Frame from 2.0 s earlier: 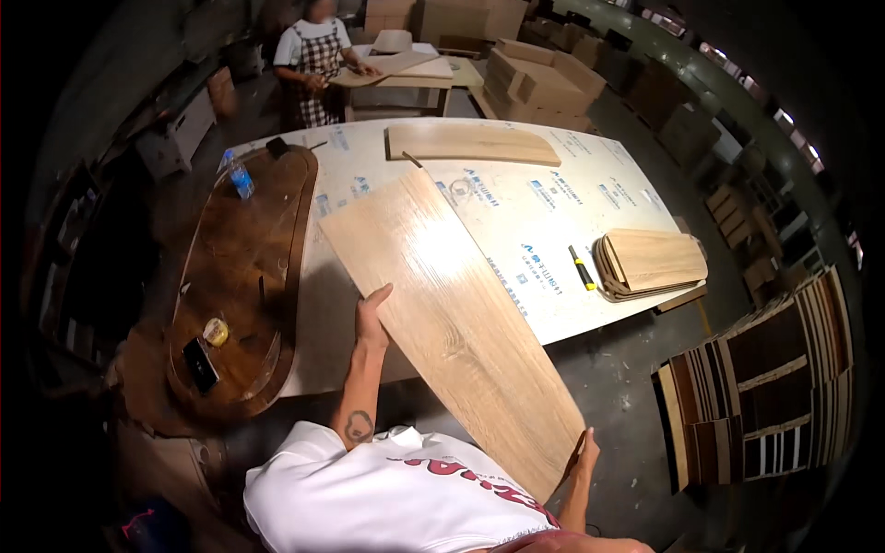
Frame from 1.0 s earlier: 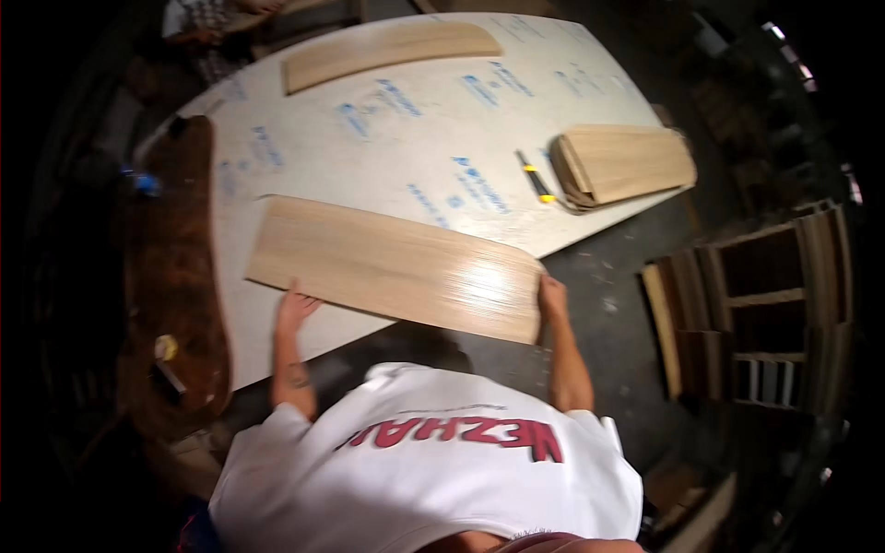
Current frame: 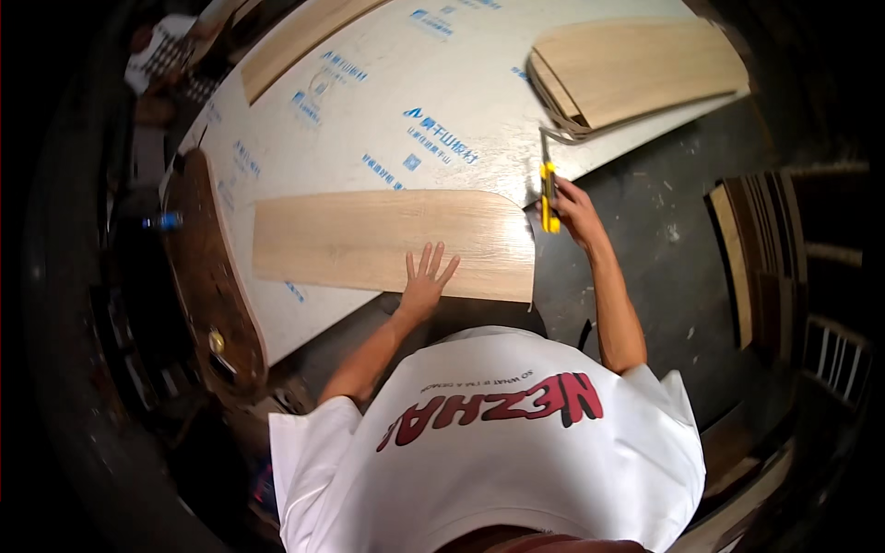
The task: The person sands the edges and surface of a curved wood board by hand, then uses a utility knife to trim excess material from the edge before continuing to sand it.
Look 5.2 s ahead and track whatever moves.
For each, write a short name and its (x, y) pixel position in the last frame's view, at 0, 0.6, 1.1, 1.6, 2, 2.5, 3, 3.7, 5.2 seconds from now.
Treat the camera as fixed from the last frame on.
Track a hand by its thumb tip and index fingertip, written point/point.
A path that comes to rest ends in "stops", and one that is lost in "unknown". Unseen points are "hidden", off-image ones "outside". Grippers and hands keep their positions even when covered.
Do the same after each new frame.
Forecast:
light wood board with one rounded corner: (394, 243) (397, 223) (394, 219) hidden hidden hidden hidden (394, 222) (376, 215)
yellow and black utility knife: (549, 187) (602, 339) (565, 264) (546, 246) (540, 245) (547, 250) (553, 255) hidden (581, 265)
left hand: (430, 284)/(458, 256) (460, 204)/(455, 192) (453, 198)/(435, 178) unknown
right hand: (553, 203)/(547, 178) (608, 338)/(601, 329) (572, 281)/(580, 269) (566, 255)/(568, 257) (557, 256)/(560, 257) (563, 263)/(567, 263) (570, 267)/(573, 264) (573, 287)/(573, 281) (560, 256)/(563, 254)

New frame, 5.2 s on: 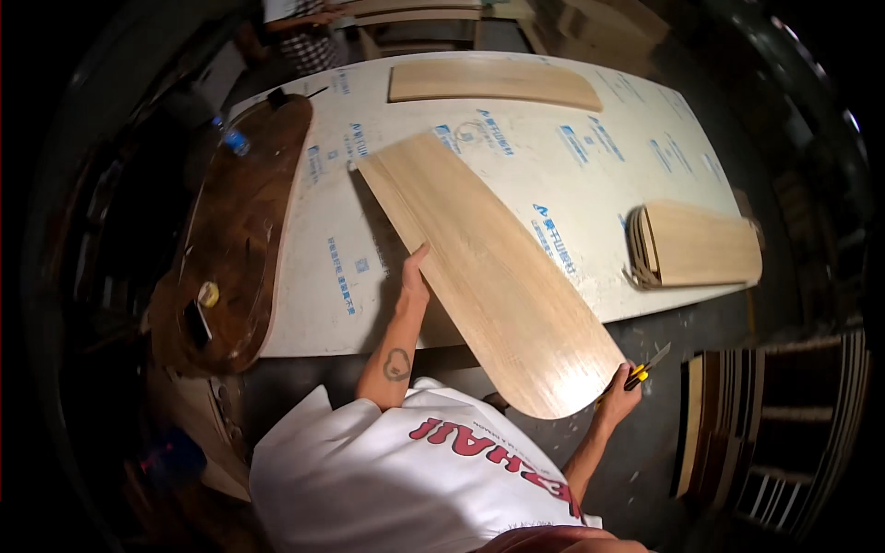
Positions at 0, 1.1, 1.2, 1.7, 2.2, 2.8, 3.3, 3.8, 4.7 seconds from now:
light wood board with one rounded corner: (491, 274) (520, 251) (520, 257) (462, 257) (444, 266) (450, 276) (447, 273) (447, 275) (442, 264)
yellow and black utility knife: (642, 372) (625, 422) (627, 412) (564, 411) (531, 409) (521, 422) (522, 416) (515, 424) (535, 404)
left hand: (424, 242)/(433, 237) (462, 243)/(497, 244) (454, 251)/(489, 251) (436, 281)/(463, 280) (424, 296)/(447, 292) (489, 308)/(494, 285) (488, 307)/(493, 283) (488, 308)/(492, 282) (481, 304)/(478, 281)
right hand: (625, 364)/(621, 364) (635, 399)/(644, 409) (632, 386)/(634, 400) (565, 389)/(579, 396) (539, 396)/(540, 396) (516, 423)/(526, 416) (516, 418)/(515, 422) (505, 427)/(514, 428) (524, 392)/(539, 388)

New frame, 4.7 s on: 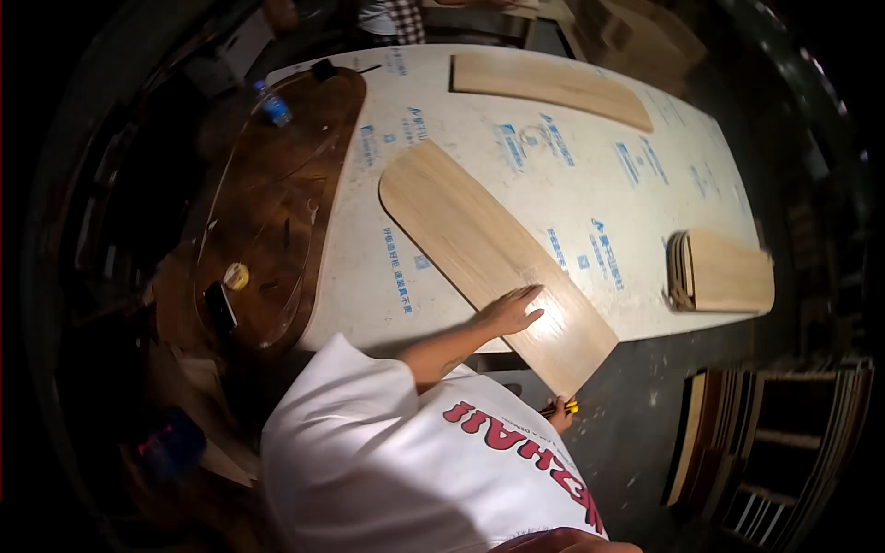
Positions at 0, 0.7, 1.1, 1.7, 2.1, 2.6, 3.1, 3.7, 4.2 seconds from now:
light wood board with one rounded corner: (495, 265) (495, 262) (483, 273) (513, 288) (512, 280) (532, 295) (505, 300) (499, 293) (482, 303)
yellow and black utility knife: (570, 408) (564, 410) (557, 432) (562, 475) (590, 421) (553, 439) (489, 433) (438, 413) (403, 432)
left hand: (537, 312)/(533, 287) (443, 293)/(447, 296) (426, 251)/(430, 245) (533, 232)/(501, 200) (494, 280)/(480, 269) (511, 297)/(502, 275) (471, 322)/(462, 290) (476, 326)/(487, 302) (467, 335)/(475, 306)
right hand: (561, 397)/(573, 393) (567, 397)/(565, 396) (552, 412)/(565, 406) (569, 451)/(571, 448) (588, 412)/(583, 425) (549, 424)/(541, 438) (481, 420)/(471, 431) (431, 404)/(427, 407) (425, 423)/(412, 422)

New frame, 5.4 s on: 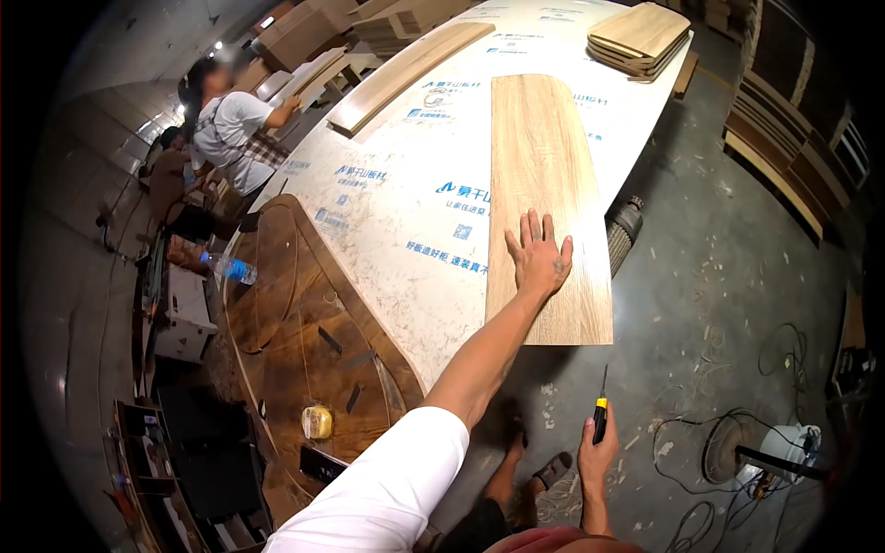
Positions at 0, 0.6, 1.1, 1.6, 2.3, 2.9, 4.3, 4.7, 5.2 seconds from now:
light wood board with one rounded corner: (548, 205) (538, 201) (545, 198) (547, 199) (543, 203) (547, 201) (546, 200) (541, 214) (556, 229)
yellow and black utility knife: (600, 409) (567, 501) (580, 490) (584, 494) (582, 476) (603, 410) (630, 346) (625, 370) (600, 370)
right hand: (591, 420)/(610, 403) (560, 510)/(568, 508) (570, 504)/(570, 501) (570, 499)/(578, 496) (567, 478)/(583, 473) (588, 406)/(589, 403) (609, 344)/(608, 343) (609, 380)/(628, 361) (593, 389)/(609, 369)

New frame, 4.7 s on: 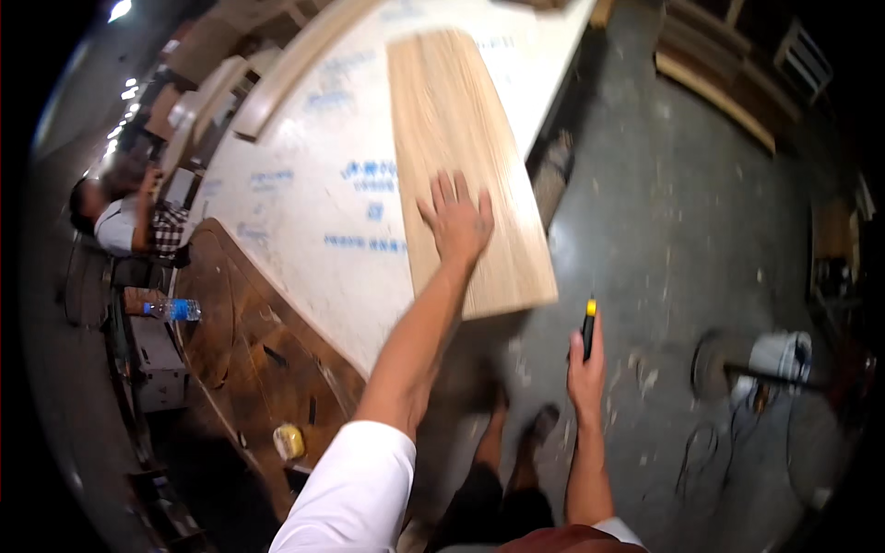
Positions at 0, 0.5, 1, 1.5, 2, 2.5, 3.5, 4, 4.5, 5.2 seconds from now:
light wood board with one rounded corner: (465, 169) (483, 181) (481, 176) (481, 173) (483, 171) (482, 175) (473, 167) (467, 150) (462, 137) (462, 137)
yellow and black utility knife: (589, 321) (559, 327) (573, 327) (574, 324) (573, 308) (570, 285) (541, 162) (520, 106) (501, 65) (488, 37)
left hand: (479, 194)/(450, 173) (495, 188)/(466, 166) (495, 187)/(465, 163) (494, 186)/(464, 164) (492, 187)/(462, 165) (492, 188)/(462, 168) (494, 194)/(462, 173) unknown
right hand: (573, 335)/(591, 311) (556, 348)/(570, 325) (570, 346)/(582, 326) (574, 342)/(585, 321) (575, 328)/(584, 307) (575, 303)/(581, 283) (546, 171)/(549, 156) (525, 113)/(529, 103) (505, 69)/(507, 64) (490, 39)/(491, 36)

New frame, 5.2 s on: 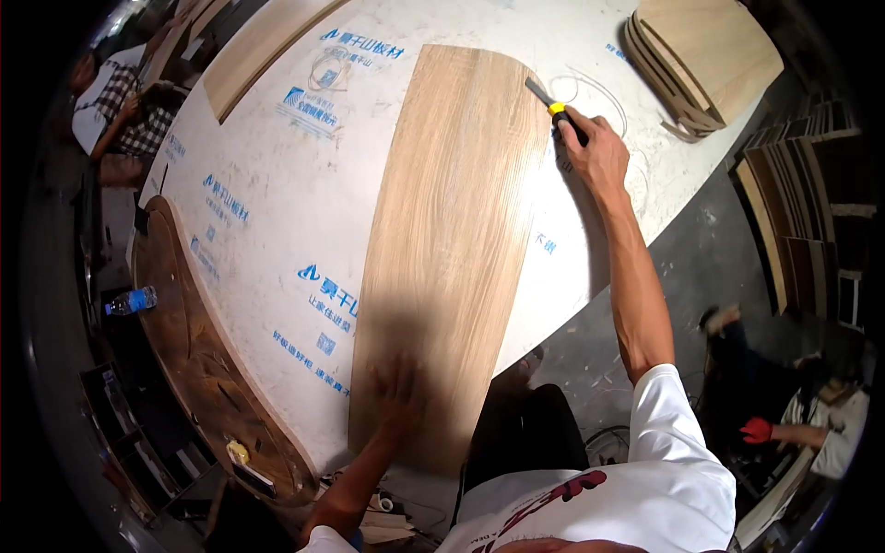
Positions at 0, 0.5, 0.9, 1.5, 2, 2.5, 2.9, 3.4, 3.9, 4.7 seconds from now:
light wood board with one rounded corner: (451, 242) (455, 202) (463, 171) (453, 153) (450, 167) (457, 215) (534, 275) (524, 287) (521, 301) (453, 382)
yellow and black utility knife: (560, 116) (559, 118) (544, 87) (494, 57) (400, 31) (631, 239) (551, 391) (631, 314) (693, 216) hidden
left hand: (434, 397)/(416, 364) (448, 149)/(415, 125) (441, 153)/(409, 125) (450, 148)/(412, 126) (457, 154)/(419, 128) (454, 147)/(421, 125) (568, 190)/(543, 147) (433, 322)/(423, 288) (433, 329)/(421, 293) (446, 324)/(426, 282)
right hand: (561, 125)/(567, 112) (566, 130)/(566, 111) (556, 97)/(548, 78) (507, 60)/(496, 51) (416, 30)/(409, 23) (614, 246)/(616, 234) (535, 392)/(544, 376) (633, 312)/(632, 305) (693, 226)/(699, 204) (493, 427)/(481, 416)

